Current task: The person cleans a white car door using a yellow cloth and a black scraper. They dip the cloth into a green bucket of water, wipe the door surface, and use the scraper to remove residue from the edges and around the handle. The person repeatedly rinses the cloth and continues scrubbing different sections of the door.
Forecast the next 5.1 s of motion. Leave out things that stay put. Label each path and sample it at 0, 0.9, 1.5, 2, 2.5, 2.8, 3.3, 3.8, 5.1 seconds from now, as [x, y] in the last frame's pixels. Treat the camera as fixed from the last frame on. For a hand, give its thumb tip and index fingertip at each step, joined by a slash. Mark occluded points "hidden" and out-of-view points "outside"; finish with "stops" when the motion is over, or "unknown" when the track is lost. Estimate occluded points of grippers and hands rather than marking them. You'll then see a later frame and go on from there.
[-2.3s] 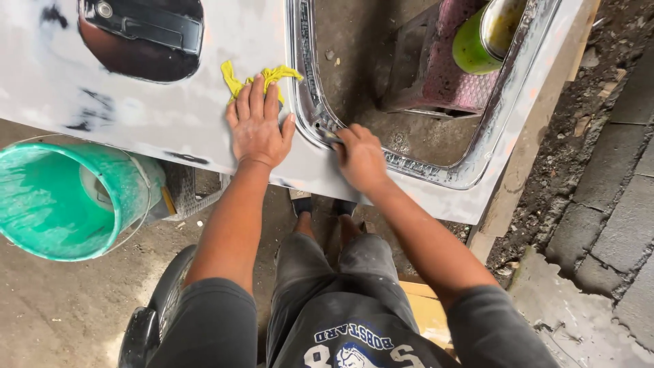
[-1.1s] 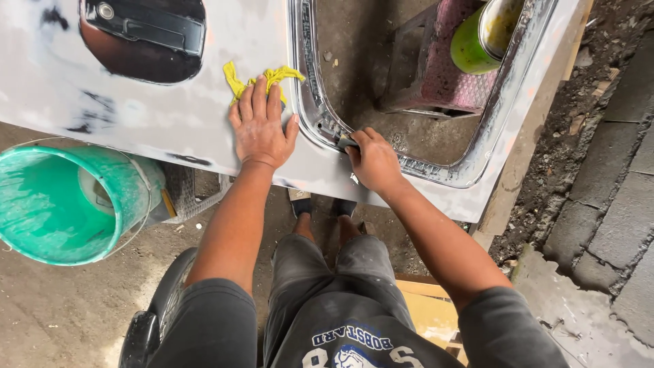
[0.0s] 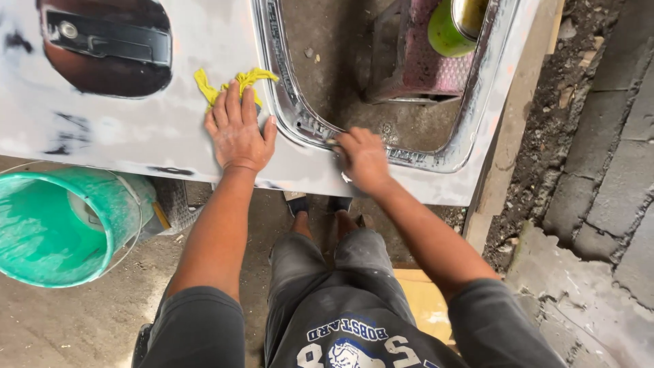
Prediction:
yellow and grey cloth: [233, 87] [233, 85] [233, 85] [233, 85] [232, 81] [235, 82] [240, 90] [407, 144] [383, 143]
small black scraper block: [335, 144] [385, 153] [390, 154] [343, 144] [316, 132] [386, 153] [342, 137] [469, 152] [451, 156]
left hand: [272, 117]/[248, 86] [275, 118]/[250, 85] [274, 116]/[248, 84] [274, 116]/[248, 84] [275, 116]/[248, 84] [276, 116]/[250, 84] [277, 120]/[260, 94] [429, 177]/[438, 158] [368, 176]/[387, 151]
right hand: [337, 150]/[339, 140] [389, 161]/[389, 151] [390, 161]/[392, 150] [344, 150]/[345, 140] [320, 140]/[319, 130] [386, 160]/[388, 148] [342, 144]/[341, 133] [465, 155]/[472, 149] [448, 159]/[453, 151]

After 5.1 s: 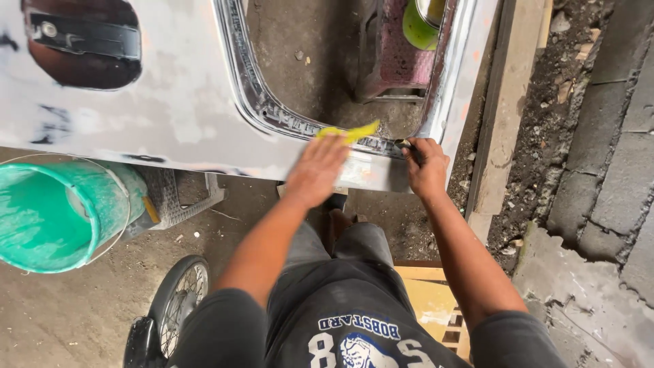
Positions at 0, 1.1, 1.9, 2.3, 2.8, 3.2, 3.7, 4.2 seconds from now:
yellow and grey cloth: [342, 135] [166, 47] [166, 49] [163, 45] [166, 45] [163, 45] [166, 41] [220, 84]
small black scraper block: [408, 146] [271, 134] [244, 124] [232, 110] [236, 108] [225, 93] [235, 116] [301, 148]
left hand: [329, 167]/[347, 143] [199, 79]/[172, 46] [200, 77]/[173, 46] [200, 77]/[172, 46] [200, 76]/[171, 44] [200, 76]/[171, 44] [199, 73]/[173, 39] [250, 129]/[241, 98]
right hand: [404, 149]/[410, 141] [275, 142]/[274, 131] [243, 128]/[247, 119] [231, 112]/[237, 103] [233, 114]/[239, 106] [224, 94]/[229, 88] [239, 121]/[239, 112] [302, 153]/[302, 143]

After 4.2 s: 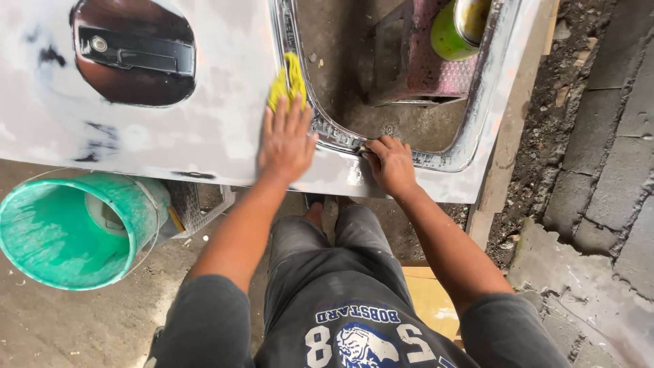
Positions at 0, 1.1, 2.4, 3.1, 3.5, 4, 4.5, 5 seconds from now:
yellow and grey cloth: [288, 86] [447, 140] hidden [510, 10] outside [484, 100] [468, 149] [481, 172]
small black scraper block: [366, 150] [484, 145] [510, 110] [508, 109] [509, 111] [492, 141] [499, 158] [488, 138]
left hand: [316, 132]/[307, 101] [462, 177]/[470, 152] outside [504, 55]/[513, 30] [524, 4]/outside [472, 143]/[486, 121] [465, 181]/[467, 169] [488, 145]/[488, 126]
right hand: [367, 155]/[367, 145] [483, 146]/[484, 141] [513, 107]/[513, 107] [511, 107]/[511, 106] [513, 109]/[513, 107] [493, 138]/[492, 136] [503, 147]/[500, 142] [493, 127]/[494, 121]

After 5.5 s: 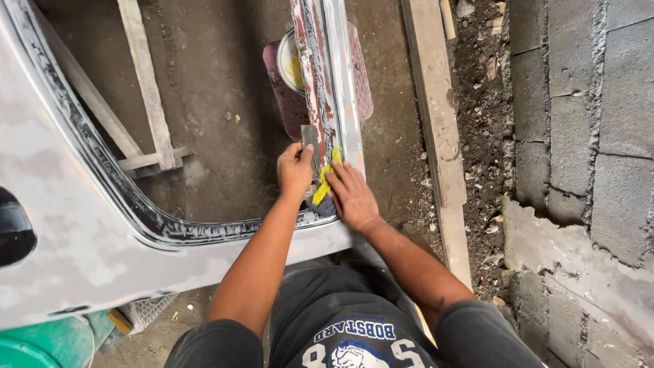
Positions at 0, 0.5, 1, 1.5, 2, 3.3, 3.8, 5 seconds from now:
yellow and grey cloth: [326, 184] [341, 63] [337, 120] [341, 90] [344, 94] [340, 94] [340, 96] [348, 91]
small black scraper block: [310, 143] [313, 144] [314, 133] [314, 120] [322, 128] [315, 110] [315, 125] [320, 105]
left hand: [310, 147]/[309, 146] [315, 147]/[308, 131] [318, 147]/[313, 134] [322, 136]/[319, 122] [327, 144]/[324, 130] [322, 130]/[318, 117] [323, 137]/[317, 125] [326, 119]/[322, 106]
right hand: [329, 195]/[329, 172] [358, 80]/[350, 51] [327, 125]/[348, 105] [344, 87]/[350, 78] [348, 88]/[354, 79] [345, 89]/[350, 80] [344, 91]/[349, 83] [338, 90]/[352, 82]

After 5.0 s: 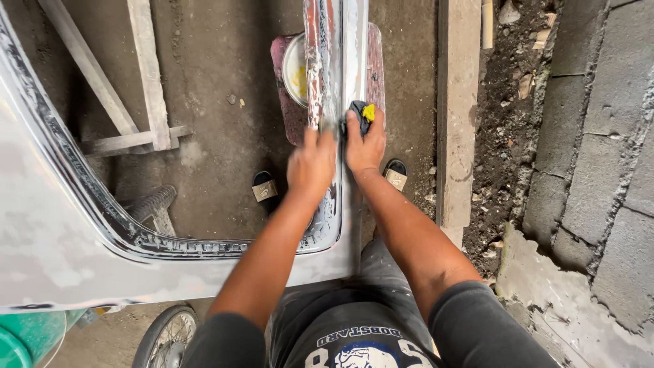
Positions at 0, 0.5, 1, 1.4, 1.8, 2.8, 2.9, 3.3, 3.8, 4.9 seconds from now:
yellow and grey cloth: [362, 114] [360, 117] [360, 115] [362, 115] [357, 127] [341, 79] [341, 112] [347, 157] [345, 129] [344, 30]
small black scraper block: [328, 129] [327, 144] [330, 172] [330, 157] [323, 149] [316, 169] [317, 170] [319, 183] [321, 187] [323, 136]
left hand: [333, 145]/[330, 130] [335, 161]/[329, 150] [336, 190]/[331, 176] [337, 172]/[334, 158] [328, 163]/[323, 151] [323, 181]/[315, 170] [324, 183]/[316, 171] [327, 198]/[321, 185] [325, 202]/[321, 189] [328, 144]/[323, 129]
right hand: [350, 114]/[368, 104] [356, 114]/[368, 105] [356, 113]/[369, 105] [356, 112]/[369, 103] [343, 150]/[359, 123] [328, 116]/[322, 80] [329, 151]/[325, 118] [333, 190]/[336, 161] [333, 160]/[332, 127] [344, 47]/[353, 15]

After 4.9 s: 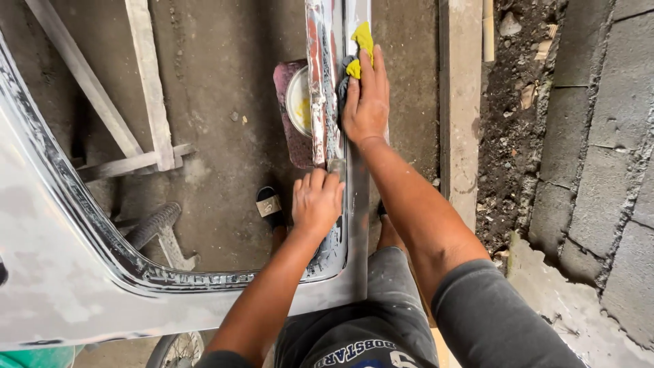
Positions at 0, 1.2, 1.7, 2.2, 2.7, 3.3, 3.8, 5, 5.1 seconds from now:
yellow and grey cloth: [356, 63] [358, 67] [354, 71] stops
small black scraper block: [335, 170] [323, 34] [322, 54] [321, 30] [314, 6] [319, 44] [323, 50] [323, 43] [323, 53]
left hand: [341, 178]/[336, 163] [333, 57]/[324, 43] [331, 74]/[324, 58] [328, 51]/[321, 37] [322, 26]/[315, 13] [328, 68]/[322, 51] [333, 71]/[326, 55] [332, 64]/[325, 47] [332, 74]/[326, 56]

